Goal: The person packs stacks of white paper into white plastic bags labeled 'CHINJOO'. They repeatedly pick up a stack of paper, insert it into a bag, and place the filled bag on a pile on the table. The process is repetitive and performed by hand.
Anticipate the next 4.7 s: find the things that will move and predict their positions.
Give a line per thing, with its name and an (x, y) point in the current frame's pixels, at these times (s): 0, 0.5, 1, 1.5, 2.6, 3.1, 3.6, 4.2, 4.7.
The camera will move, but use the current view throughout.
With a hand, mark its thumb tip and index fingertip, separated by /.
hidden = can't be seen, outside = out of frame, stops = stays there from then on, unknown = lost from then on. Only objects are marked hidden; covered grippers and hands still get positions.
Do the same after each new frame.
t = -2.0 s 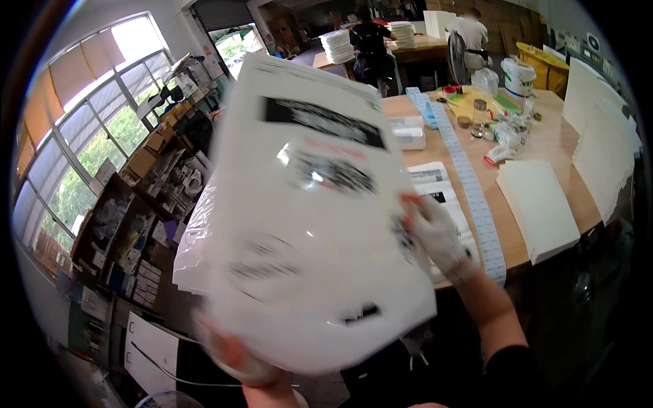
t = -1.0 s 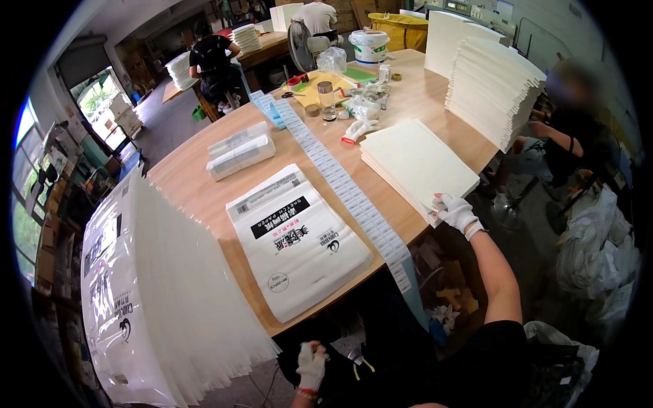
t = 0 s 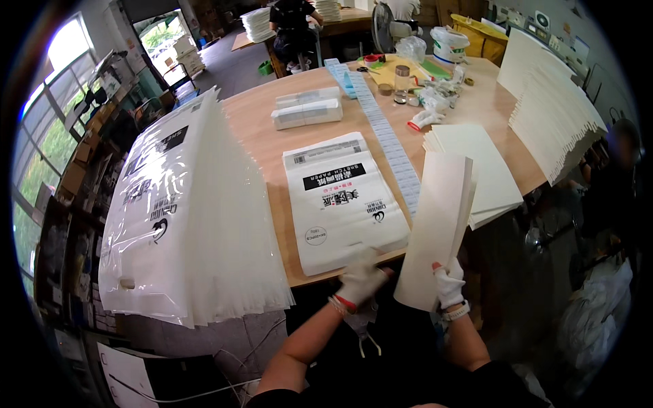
white printed CHINJOO plastic bag: (342, 202) (321, 197) (310, 187) (319, 201) (367, 210) (366, 224) (364, 232) stops
stack of white paper: (437, 230) (378, 277) (379, 258) (396, 257) (370, 234) (362, 228) hidden hidden hidden
long blue strip of labels: (390, 148) (390, 148) (390, 148) (390, 148) (390, 148) (390, 148) (390, 148) (401, 173) (405, 177)
left hand: (388, 271)/(382, 253) (352, 200)/(348, 206) (348, 174)/(345, 180) (393, 217)/(391, 205) (382, 287)/(378, 280) (370, 284)/(376, 280) (337, 306)/(335, 301) (348, 318)/(343, 303) (442, 260)/(440, 261)
right hand: (434, 265)/(438, 257) (415, 301)/(425, 295) (411, 269)/(423, 259) (408, 252)/(416, 243) (386, 244)/(386, 236) (379, 277)/(379, 271) (414, 293)/(420, 282) (439, 272)/(447, 266) (455, 266)/(452, 256)

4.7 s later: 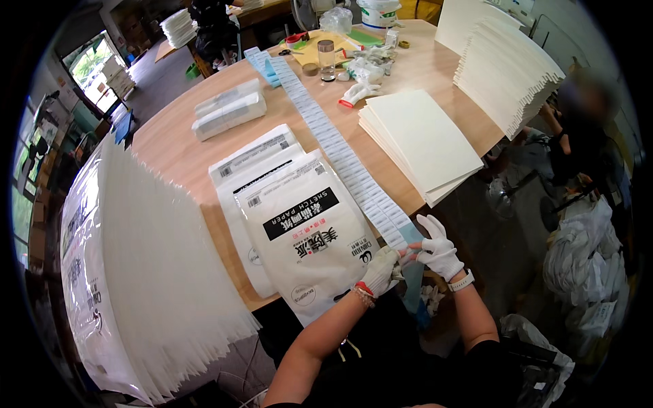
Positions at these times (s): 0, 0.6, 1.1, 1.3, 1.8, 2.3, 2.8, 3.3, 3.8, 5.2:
white printed CHINJOO plastic bag: (311, 240) (311, 240) (311, 240) (311, 240) (314, 239) (308, 237) (78, 289) (88, 282) stops
white printed CHINJOO plastic bag: (240, 189) (240, 189) (240, 189) (240, 189) (240, 189) (240, 189) (240, 189) (240, 189) (240, 189) (280, 196)
stack of white paper: (422, 143) (422, 143) (422, 143) (422, 143) (422, 143) (422, 143) (422, 143) (422, 143) (423, 137) (363, 264)
long blue strip of labels: (345, 163) (326, 137) stops
small white sticker label: (406, 254) (332, 224) (262, 200) (260, 201) (262, 201) hidden hidden hidden hidden hidden
left hand: (402, 249)/(401, 250) (351, 276)/(342, 263) (302, 330)/(297, 326) (307, 326)/(303, 320) (317, 320)/(318, 322) (307, 316)/(304, 304) unknown
right hand: (418, 253)/(413, 243) (342, 218)/(338, 218) (266, 194)/(267, 196) (265, 194)/(266, 197) (264, 199)/(268, 191) (360, 257)/(358, 246) (91, 256)/(94, 255) (332, 217)/(334, 214) (431, 171)/(435, 167) (398, 294)/(408, 289)

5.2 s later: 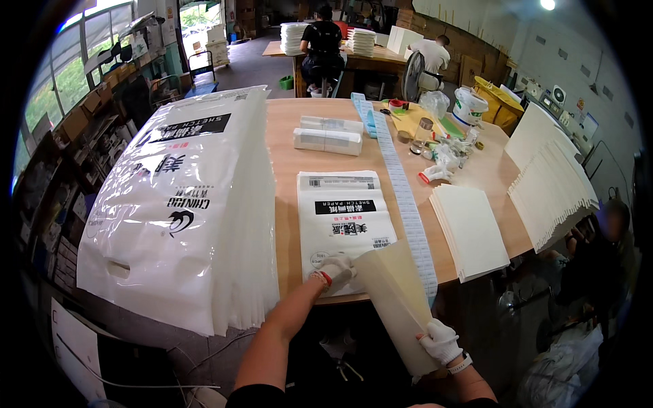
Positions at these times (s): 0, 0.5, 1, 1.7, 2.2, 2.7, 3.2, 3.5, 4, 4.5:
white printed CHINJOO plastic bag: (345, 226) (346, 224) (387, 210) (356, 254) (343, 264) stops
stack of white paper: (398, 304) (389, 301) (392, 285) (356, 257) hidden hidden hidden hidden hidden hidden
long blue strip of labels: (401, 189) (401, 189) (401, 189) (401, 189) (401, 189) (401, 212) (403, 210) (407, 214) (402, 213) (393, 200)
left hand: (356, 264)/(354, 266) (378, 231)/(376, 231) (364, 289)/(355, 270) (350, 317)/(351, 317) (307, 330)/(302, 325) (397, 315)/(395, 307) (419, 301)/(418, 304) (421, 302)/(423, 306) (422, 301)/(423, 305) (421, 297)/(417, 303)
right hand: (419, 336)/(427, 334) (403, 330)/(413, 328) (404, 274)/(404, 266) (362, 312)/(363, 304) (383, 340)/(384, 332) (426, 305)/(429, 297) (432, 310)/(433, 305) (432, 312)/(434, 309) (433, 314)/(434, 309) (438, 299)/(436, 295)

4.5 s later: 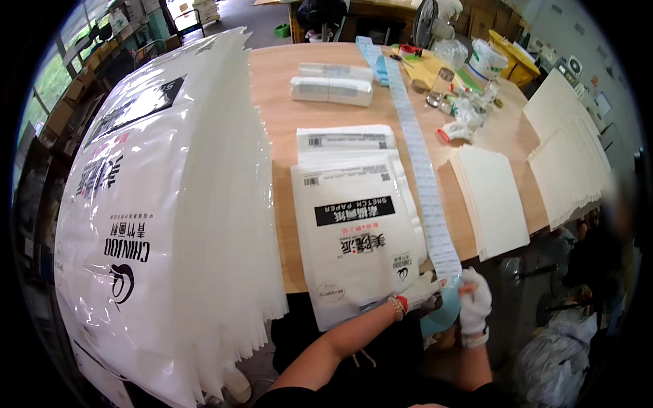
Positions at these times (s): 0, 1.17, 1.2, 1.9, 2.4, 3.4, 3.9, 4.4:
white printed CHINJOO plastic bag: (359, 240) (359, 240) (359, 240) (359, 243) (292, 205) (114, 186) stops
stack of white paper: (491, 199) (491, 199) (491, 199) (491, 199) (491, 199) (493, 203) (476, 255) (447, 257)
small white sticker label: (458, 285) (315, 181) (315, 181) (315, 182) hidden hidden hidden hidden
left hand: (442, 278)/(436, 284) (310, 331)/(309, 323) (311, 331)/(309, 323) (332, 311)/(338, 300) outside (306, 322)/(306, 321) (440, 276)/(444, 275) (414, 341)/(427, 303)
right hand: (462, 289)/(461, 286) (321, 177)/(323, 179) (321, 177)/(322, 179) (390, 212)/(394, 203) (399, 265)/(391, 247) (487, 253)/(491, 240) (466, 306)/(470, 297) (429, 304)/(431, 293)

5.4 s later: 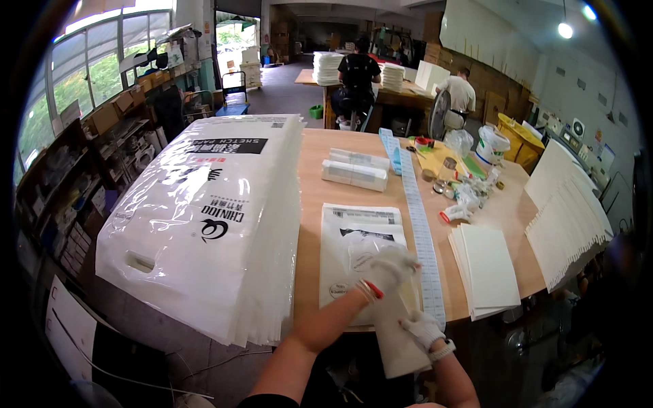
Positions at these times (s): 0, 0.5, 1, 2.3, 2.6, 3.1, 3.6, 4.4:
white printed CHINJOO plastic bag: (367, 255) (392, 234) (374, 294) (366, 294) stops
stack of white paper: (398, 321) (398, 305) (374, 296) hidden hidden hidden hidden hidden
long blue strip of labels: (418, 224) (418, 224) (418, 224) (419, 245) (421, 247) (418, 236) stops
small white sticker label: hidden hidden hidden (439, 328) (443, 335) (364, 266) (341, 247) (340, 246)
left hand: (414, 268)/(410, 265) (368, 308)/(365, 295) (364, 354)/(365, 347) (432, 330)/(431, 331) (432, 327)/(431, 330) (332, 364)/(328, 360) (312, 370)/(308, 367) (321, 370)/(318, 368)
right hand: (401, 321)/(409, 321) (412, 293)/(414, 286) (374, 348)/(376, 340) (444, 336)/(445, 330) (446, 340)/(448, 340) (371, 262)/(369, 263) (346, 245)/(346, 246) (343, 244)/(343, 247)

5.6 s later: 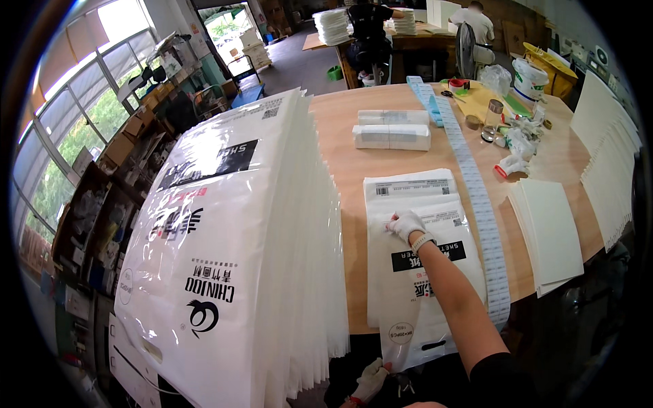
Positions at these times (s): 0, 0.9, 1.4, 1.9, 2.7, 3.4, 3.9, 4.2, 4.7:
white printed CHINJOO plastic bag: (426, 280) (432, 286) (399, 284) (187, 245) (178, 247) stops
white printed CHINJOO plastic bag: (408, 192) (408, 192) (408, 192) (408, 192) (408, 192) (408, 192) (422, 241) (420, 232) (440, 231)
stack of white paper: (547, 233) (547, 233) (547, 233) (547, 233) (548, 231) (507, 305) (516, 300) (465, 332) (467, 289)
left hand: (389, 364)/(387, 369) (386, 357)/(385, 358) outside (142, 321)/(148, 309) (440, 347)/(437, 348) (475, 350)/(477, 319) (427, 291)/(421, 289) (436, 267)/(432, 265) (501, 273)/(505, 256)
right hand: (387, 226)/(394, 224) (427, 223)/(431, 214) (444, 318)/(441, 304) (244, 247)/(253, 249) (538, 271)/(544, 261) (512, 334)/(499, 326) (505, 341)/(511, 332) (480, 362)/(491, 357) (465, 282)/(471, 273)

